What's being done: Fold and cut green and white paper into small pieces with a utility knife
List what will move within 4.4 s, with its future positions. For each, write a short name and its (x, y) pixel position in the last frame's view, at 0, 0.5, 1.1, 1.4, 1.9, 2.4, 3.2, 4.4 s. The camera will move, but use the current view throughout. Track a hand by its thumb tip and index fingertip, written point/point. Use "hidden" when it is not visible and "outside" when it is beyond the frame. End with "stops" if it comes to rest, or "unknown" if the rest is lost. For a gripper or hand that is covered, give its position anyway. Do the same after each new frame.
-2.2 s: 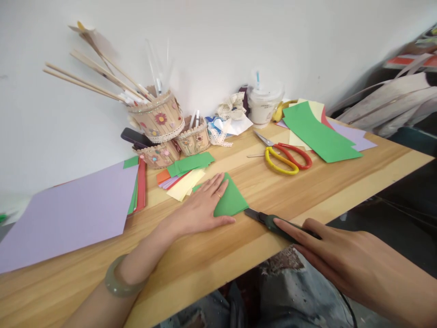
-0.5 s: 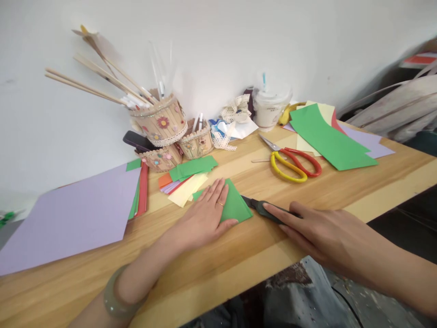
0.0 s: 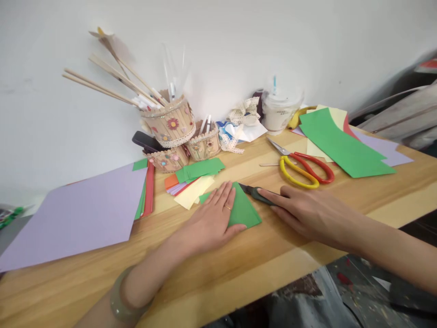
dark green utility knife: (268, 198) (260, 172) (268, 178) stops
stack of green paper squares: (236, 207) (235, 206) (235, 204) (236, 203) (240, 208) (234, 206) (230, 185) (230, 185)
green paper piece: hidden hidden hidden hidden (235, 193) (216, 185) (208, 240) (215, 231)
left hand: (248, 226)/(235, 189) (247, 223)/(236, 186) (205, 204)/(217, 197) (199, 209)/(208, 200) (225, 194)/(226, 192) (200, 174)/(188, 179) (200, 268)/(205, 270) (194, 227)/(191, 229)
right hand: (275, 205)/(258, 190) (267, 176)/(254, 166) (256, 210)/(249, 209) (245, 202)/(259, 204) (247, 195)/(251, 192) (253, 224)/(237, 211) (254, 264)/(225, 249) (236, 228)/(234, 229)

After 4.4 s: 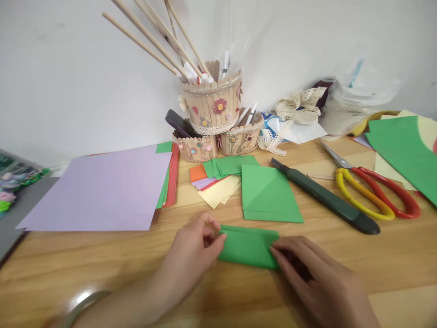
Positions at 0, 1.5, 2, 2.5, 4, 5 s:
green paper piece: (249, 247) (251, 248) (250, 247) (251, 247) (253, 247) (224, 269)
left hand: (223, 236)/(218, 237) (218, 244)/(228, 245) (217, 245)/(228, 246) (219, 246)/(229, 245) (215, 250)/(251, 271) (217, 255)/(247, 259)

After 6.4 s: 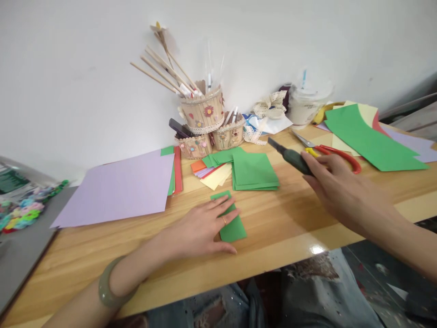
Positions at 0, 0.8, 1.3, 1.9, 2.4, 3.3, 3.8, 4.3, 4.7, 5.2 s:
dark green utility knife: (300, 163) (284, 259) (281, 261) (280, 254) (267, 230) (253, 199) (286, 162) (290, 160) (289, 161) (293, 157)
green paper piece: (228, 217) (228, 217) (230, 219) (230, 220) (229, 218) (229, 217) (227, 213) (227, 213) (224, 234) (220, 266)
green paper strip: hidden hidden hidden hidden hidden hidden (219, 195) (214, 176) (210, 160) (210, 160)
left hand: (237, 256)/(237, 210) (237, 246)/(237, 212) (232, 240)/(231, 205) (233, 239)/(231, 202) (230, 239)/(229, 188) (231, 241)/(229, 185) (222, 211)/(221, 186) unknown
right hand: (305, 180)/(298, 159) (345, 289)/(277, 252) (335, 299)/(275, 255) (330, 284)/(272, 245) (297, 246)/(259, 222) (274, 215)/(251, 196) (289, 174)/(283, 153) (292, 171)/(286, 151) (292, 171)/(285, 154) (293, 165)/(289, 152)

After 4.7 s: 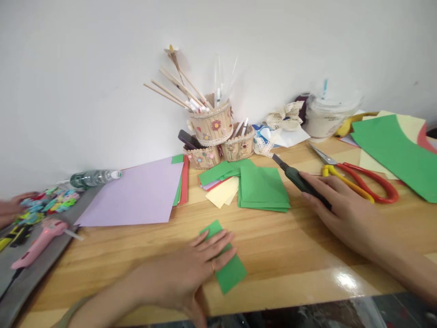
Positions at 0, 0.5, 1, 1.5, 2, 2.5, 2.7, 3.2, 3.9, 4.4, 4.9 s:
dark green utility knife: (302, 183) (307, 178) (315, 187) stops
green paper piece: (223, 257) (216, 292) (221, 165) (216, 171) stops
green paper piece: hidden hidden hidden (274, 186) (274, 188) (255, 249) (259, 246) (256, 241) (256, 242) (257, 245) (257, 246)
left hand: (216, 325)/(239, 250) (205, 323)/(226, 305) (223, 171)/(223, 162) (220, 184)/(229, 174) (233, 203)/(229, 171) (245, 262)/(245, 274) (239, 253)/(240, 243) (235, 239)/(233, 243) (232, 235)/(239, 246) (232, 240)/(238, 245) (231, 240)/(238, 248)
right hand: (305, 194)/(298, 172) (307, 186)/(304, 170) (276, 199)/(275, 185) (297, 203)/(280, 199) (304, 215)/(284, 203) (286, 266)/(267, 255) (282, 249)/(271, 228) (277, 233)/(279, 233) (282, 245)/(276, 240) (286, 252)/(274, 242) (290, 255)/(275, 244)

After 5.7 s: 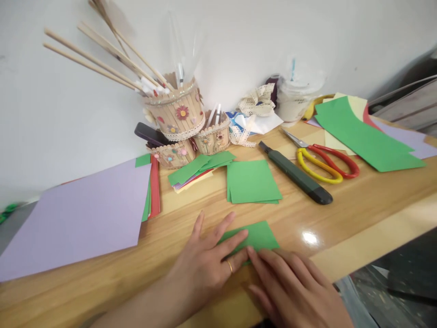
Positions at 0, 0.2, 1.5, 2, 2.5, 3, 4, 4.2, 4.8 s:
dark green utility knife: (296, 174) (296, 174) (296, 174) (285, 170) (275, 263) (263, 273) (259, 262) (251, 245) (234, 206)
green paper piece: (249, 241) (248, 242) (223, 238) (219, 233) (201, 217) (202, 217) (204, 217) stops
left hand: (237, 259)/(250, 251) (234, 258)/(252, 250) (201, 289)/(227, 278) (218, 237)/(235, 227) (205, 221)/(210, 199) (203, 219)/(208, 199) (207, 222)/(209, 198) (207, 222)/(207, 197) (209, 223)/(204, 194)
right hand: (257, 273)/(251, 251) (275, 283)/(262, 257) (260, 238)/(248, 215) (283, 176)/(289, 165) (312, 290)/(272, 259) (307, 295)/(261, 272) (308, 297)/(255, 263) unknown

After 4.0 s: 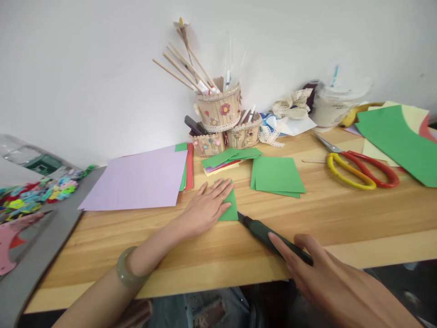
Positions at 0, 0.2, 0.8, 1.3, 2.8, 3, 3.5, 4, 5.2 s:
dark green utility knife: (275, 241) (270, 226) (257, 195) (321, 194) (333, 180) stops
green paper piece: (227, 201) (228, 202) (229, 203) (240, 155) stops
green paper piece: hidden hidden hidden hidden (277, 177) (277, 171) (251, 217) (251, 210) (252, 210)
left hand: (231, 203)/(234, 186) (231, 203)/(232, 184) (232, 204)/(230, 181) (225, 199)/(227, 184) (238, 183)/(244, 186) (271, 204)/(271, 188) (244, 232)/(243, 243) (233, 209)/(231, 210) (230, 209)/(232, 218)

